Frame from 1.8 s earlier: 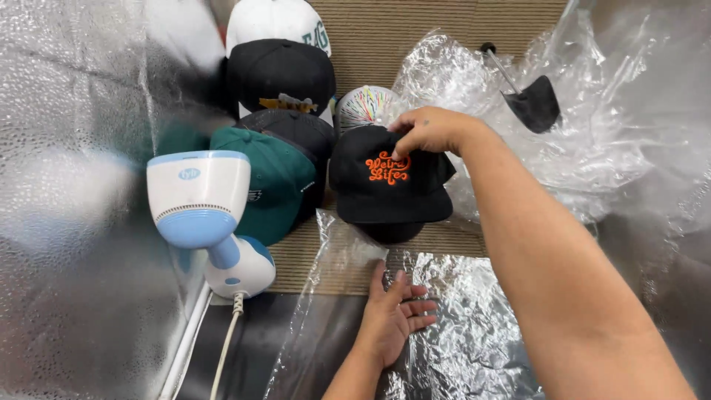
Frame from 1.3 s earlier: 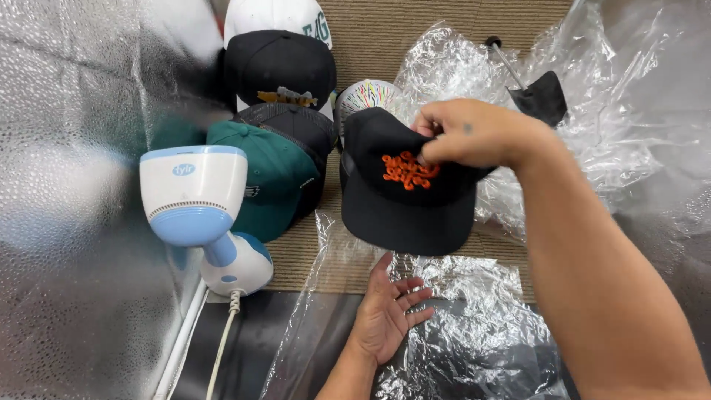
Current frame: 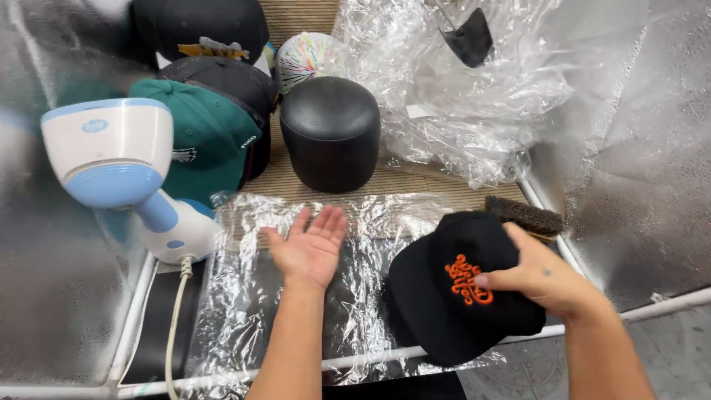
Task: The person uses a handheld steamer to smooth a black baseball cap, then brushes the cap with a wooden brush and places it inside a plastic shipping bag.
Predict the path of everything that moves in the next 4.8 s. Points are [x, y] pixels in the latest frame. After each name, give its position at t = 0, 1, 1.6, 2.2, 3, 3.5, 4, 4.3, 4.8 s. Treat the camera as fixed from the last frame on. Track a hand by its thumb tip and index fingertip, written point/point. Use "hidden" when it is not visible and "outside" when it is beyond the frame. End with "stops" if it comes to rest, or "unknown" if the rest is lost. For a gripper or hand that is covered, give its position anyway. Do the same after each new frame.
black baseball cap with orange lettering: [467, 289] [610, 258] [496, 271] [427, 287] [402, 283] [394, 273] [327, 249] [308, 260] [303, 271]
clear plastic bag: [328, 287] [390, 292] [385, 304] [375, 286] [331, 270] [341, 271] [379, 273] [378, 278] [395, 280]
left hand: [262, 230]/[308, 207] [467, 240]/[473, 238] [463, 229]/[469, 220] [453, 231]/[447, 183] [431, 303]/[436, 304] [473, 309]/[478, 297] [521, 337]/[538, 320] [528, 339]/[539, 320] [270, 231]/[261, 220]
right hand: [477, 282]/[474, 236] [605, 271]/[655, 247] [502, 262]/[491, 239] [427, 267]/[427, 250] [444, 271]/[433, 257] [420, 260]/[408, 259] [358, 255]/[340, 257] [339, 257]/[324, 261] [460, 324]/[433, 299]

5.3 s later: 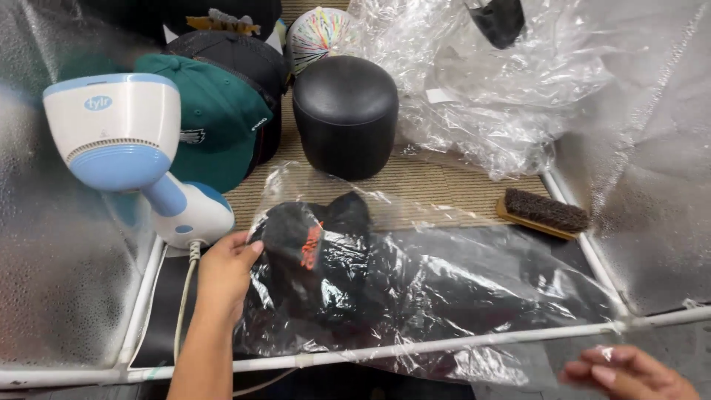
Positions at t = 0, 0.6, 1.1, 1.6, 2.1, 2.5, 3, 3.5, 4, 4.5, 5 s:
black baseball cap with orange lettering: [313, 261] [313, 261] [313, 261] [313, 261] [313, 261] [313, 261] [366, 265] [369, 281] [357, 296] [362, 297] [392, 297]
clear plastic bag: [405, 283] [384, 285] [380, 285] [391, 271] [398, 277] [398, 267] [431, 219] [372, 199] [353, 227] [359, 253] [386, 276]
left hand: [259, 244]/[252, 235] [243, 266]/[236, 257] [244, 266]/[232, 248] [245, 264]/[226, 237] [391, 192]/[378, 194] [374, 176]/[364, 184] [318, 139]/[319, 156] [240, 206]/[263, 207] [247, 226]/[216, 201] [269, 265]/[274, 246] [234, 225]/[245, 216]
right hand: [605, 370]/[586, 351] [512, 258]/[522, 221] [507, 240]/[503, 225] [524, 150]/[530, 148] unknown

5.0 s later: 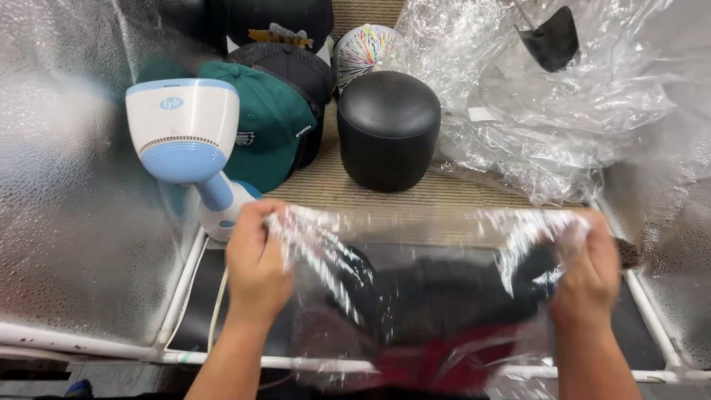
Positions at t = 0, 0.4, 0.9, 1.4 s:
black baseball cap with orange lettering: [428, 311] [407, 273] [405, 278] [399, 278]
clear plastic bag: [422, 289] [404, 271] stops
left hand: [281, 224]/[292, 217] [307, 214]/[312, 218] [331, 252]/[315, 250] [328, 262]/[312, 244]
right hand: [569, 234]/[560, 229] [478, 197]/[467, 212] [464, 237]/[477, 227] [473, 215]/[472, 222]

